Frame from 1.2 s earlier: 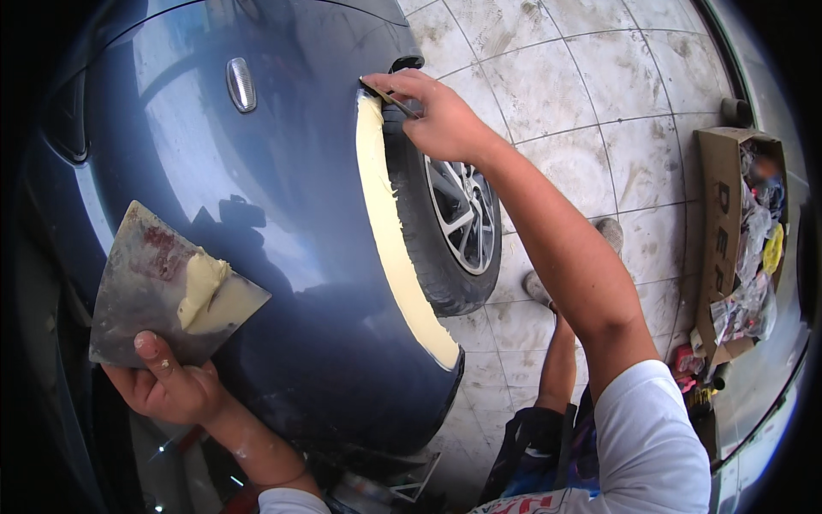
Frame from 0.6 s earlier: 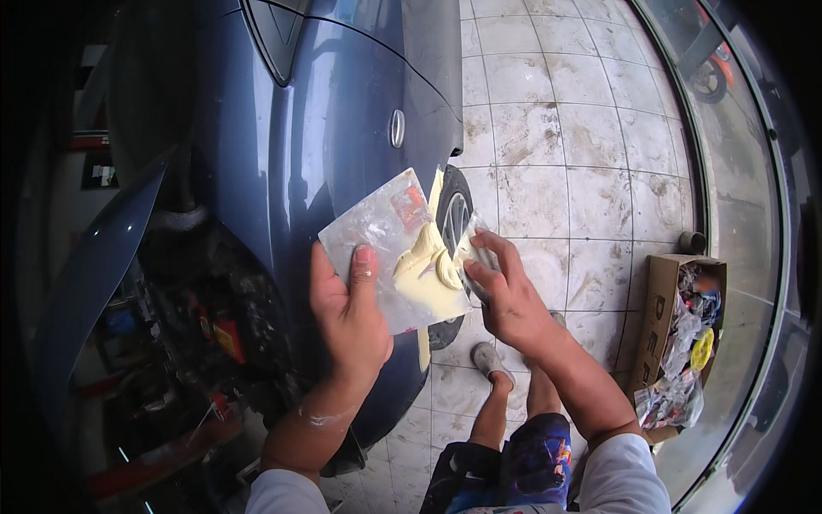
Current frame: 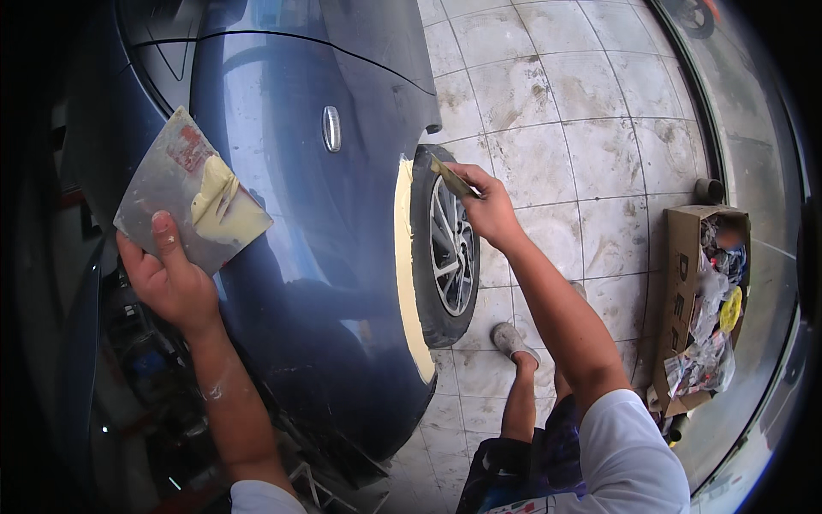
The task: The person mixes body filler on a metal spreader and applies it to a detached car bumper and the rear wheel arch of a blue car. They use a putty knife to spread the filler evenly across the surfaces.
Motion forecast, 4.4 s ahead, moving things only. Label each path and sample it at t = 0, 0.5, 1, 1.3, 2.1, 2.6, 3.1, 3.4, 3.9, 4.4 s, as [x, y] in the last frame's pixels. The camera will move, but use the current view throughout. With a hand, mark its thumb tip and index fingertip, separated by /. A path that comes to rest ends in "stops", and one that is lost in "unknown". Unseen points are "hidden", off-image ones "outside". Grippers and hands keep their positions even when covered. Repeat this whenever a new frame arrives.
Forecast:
large metal spreader with yellow filler: [193, 197] [184, 209] [184, 207] [187, 200] [192, 195] [191, 189] [187, 186] [180, 183] [163, 181] [175, 215]
small metal putty knife: [453, 180] [446, 172] [419, 159] [418, 174] [417, 232] [420, 272] [426, 300] [431, 323] [438, 348] [460, 368]
left hand: [153, 220]/[143, 203] [153, 223]/[133, 221] [151, 216]/[129, 212] [155, 211]/[139, 205] [160, 203]/[150, 195] [159, 197]/[147, 186] [158, 188]/[139, 178] [154, 185]/[133, 177] [141, 181]/[119, 177] [154, 227]/[138, 211]
right hand: [457, 201]/[438, 167] [462, 194]/[432, 160] [435, 180]/[404, 143] [431, 196]/[401, 155] [426, 247]/[397, 212] [429, 288]/[396, 258] [427, 329]/[400, 307] [431, 354]/[407, 340] [443, 377]/[417, 373] [471, 395]/[444, 392]

